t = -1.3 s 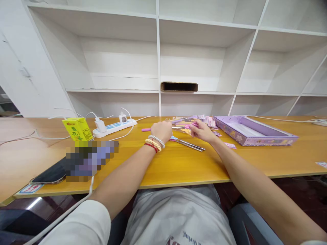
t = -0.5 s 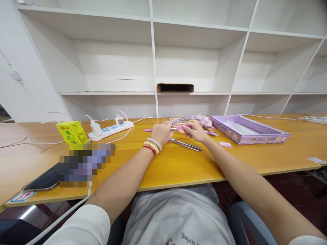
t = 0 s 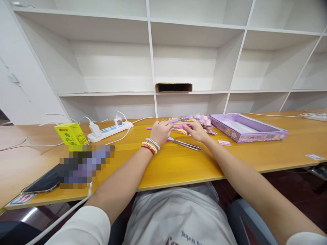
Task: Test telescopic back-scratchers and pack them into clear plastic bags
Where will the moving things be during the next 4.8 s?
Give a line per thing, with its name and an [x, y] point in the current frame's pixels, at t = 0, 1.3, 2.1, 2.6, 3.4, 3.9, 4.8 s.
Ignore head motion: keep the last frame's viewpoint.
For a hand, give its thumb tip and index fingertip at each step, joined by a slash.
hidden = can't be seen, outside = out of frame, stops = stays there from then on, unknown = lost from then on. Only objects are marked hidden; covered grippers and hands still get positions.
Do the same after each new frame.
pink telescopic back-scratcher: [172, 127] [178, 117] [175, 119] [172, 121] [173, 122] [172, 123] [169, 129]
left hand: [174, 129]/[174, 127] [139, 121]/[141, 121] [132, 124]/[136, 122] [129, 124]/[132, 121] [131, 125]/[130, 124] [142, 126]/[140, 127] [170, 131]/[167, 129]

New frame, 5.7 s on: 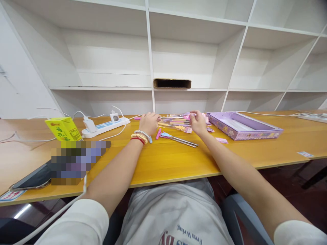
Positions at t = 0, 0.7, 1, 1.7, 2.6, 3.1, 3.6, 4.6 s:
pink telescopic back-scratcher: [166, 118] [176, 117] [178, 117] [169, 119] [172, 121] [174, 120] [172, 121] [171, 126]
left hand: [159, 119]/[160, 120] [138, 120]/[141, 119] [135, 121]/[137, 119] [126, 120]/[125, 117] [120, 122]/[113, 119] [125, 122]/[124, 121] [146, 124]/[146, 125] [163, 128]/[161, 128]
right hand: [190, 114]/[189, 115] [233, 111]/[230, 112] [243, 111]/[241, 111] [232, 112]/[227, 113] [233, 114]/[228, 115] [226, 113]/[226, 113] [194, 116]/[195, 118] [179, 127]/[181, 127]

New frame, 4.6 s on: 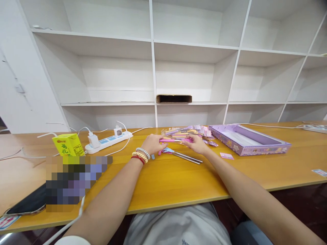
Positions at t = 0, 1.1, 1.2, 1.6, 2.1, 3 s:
pink telescopic back-scratcher: [175, 141] [176, 141] [176, 140] [177, 141] [184, 135] [180, 140]
left hand: [166, 143]/[165, 143] [162, 138]/[163, 136] [160, 137]/[163, 135] [165, 136]/[165, 135] [148, 142]/[148, 144] [172, 144]/[174, 140]
right hand: [183, 142]/[185, 142] [185, 145]/[185, 147] [185, 145]/[186, 147] [185, 146]/[189, 149] [188, 142]/[189, 145] [186, 143]/[187, 141]

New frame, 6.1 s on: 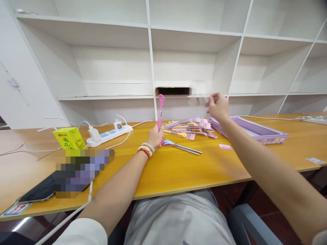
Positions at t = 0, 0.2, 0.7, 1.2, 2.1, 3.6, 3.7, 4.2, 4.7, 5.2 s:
pink telescopic back-scratcher: [160, 117] [165, 115] [169, 117] [174, 117] [184, 117] [177, 129] stops
clear plastic bag: [198, 95] [177, 103] [165, 128] [159, 131] [172, 126] [156, 123] [156, 123] [160, 123] [163, 126] [162, 124]
left hand: [164, 126]/[163, 132] [168, 125]/[168, 134] [173, 128]/[176, 126] unknown
right hand: [211, 98]/[210, 98] [191, 110]/[192, 110] [178, 130]/[176, 132] [174, 134]/[171, 132] [179, 120]/[184, 127] [175, 132]/[184, 135] [175, 132]/[184, 135] [175, 133]/[181, 137] stops

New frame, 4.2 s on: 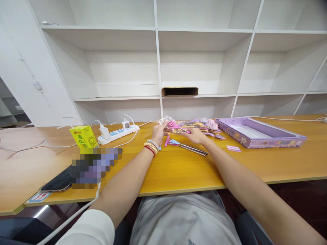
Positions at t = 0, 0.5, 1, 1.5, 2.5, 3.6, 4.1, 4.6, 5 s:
pink telescopic back-scratcher: [183, 129] [184, 130] [182, 129] [178, 128] [168, 126] [162, 125] [162, 126] [164, 126] [167, 128]
clear plastic bag: [166, 122] [168, 125] [168, 124] [165, 121] [147, 125] [147, 120] [150, 121] [155, 120] [161, 120]
left hand: [168, 121]/[170, 125] [170, 122]/[173, 124] [173, 124]/[176, 128] [175, 125]/[176, 129] [165, 119]/[167, 122] [168, 122]/[169, 127] [168, 123]/[168, 128] [171, 124]/[171, 130] [173, 125]/[173, 132]
right hand: [181, 132]/[186, 137] [181, 132]/[186, 137] [182, 135]/[186, 136] [181, 135]/[181, 130] [181, 133]/[183, 131] [178, 135]/[178, 130] [178, 137]/[180, 133] [178, 140]/[179, 133] [177, 145]/[174, 124]

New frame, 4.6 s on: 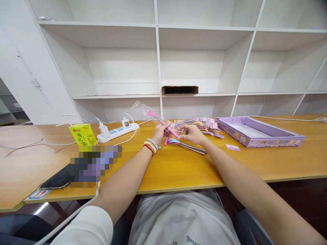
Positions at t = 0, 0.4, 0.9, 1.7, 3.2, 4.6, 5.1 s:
clear plastic bag: [155, 118] [161, 119] [162, 117] [163, 119] [165, 120] [153, 117] [152, 119]
left hand: [171, 123]/[170, 129] [173, 124]/[173, 131] [173, 123]/[173, 131] [169, 119]/[173, 129] [171, 121]/[170, 127] [167, 119]/[167, 123] [167, 119]/[165, 123]
right hand: [177, 139]/[178, 132] [176, 144]/[174, 122] [175, 145]/[173, 136] [174, 143]/[173, 136] [172, 143]/[178, 141] [177, 133]/[177, 132] [178, 132]/[179, 132]

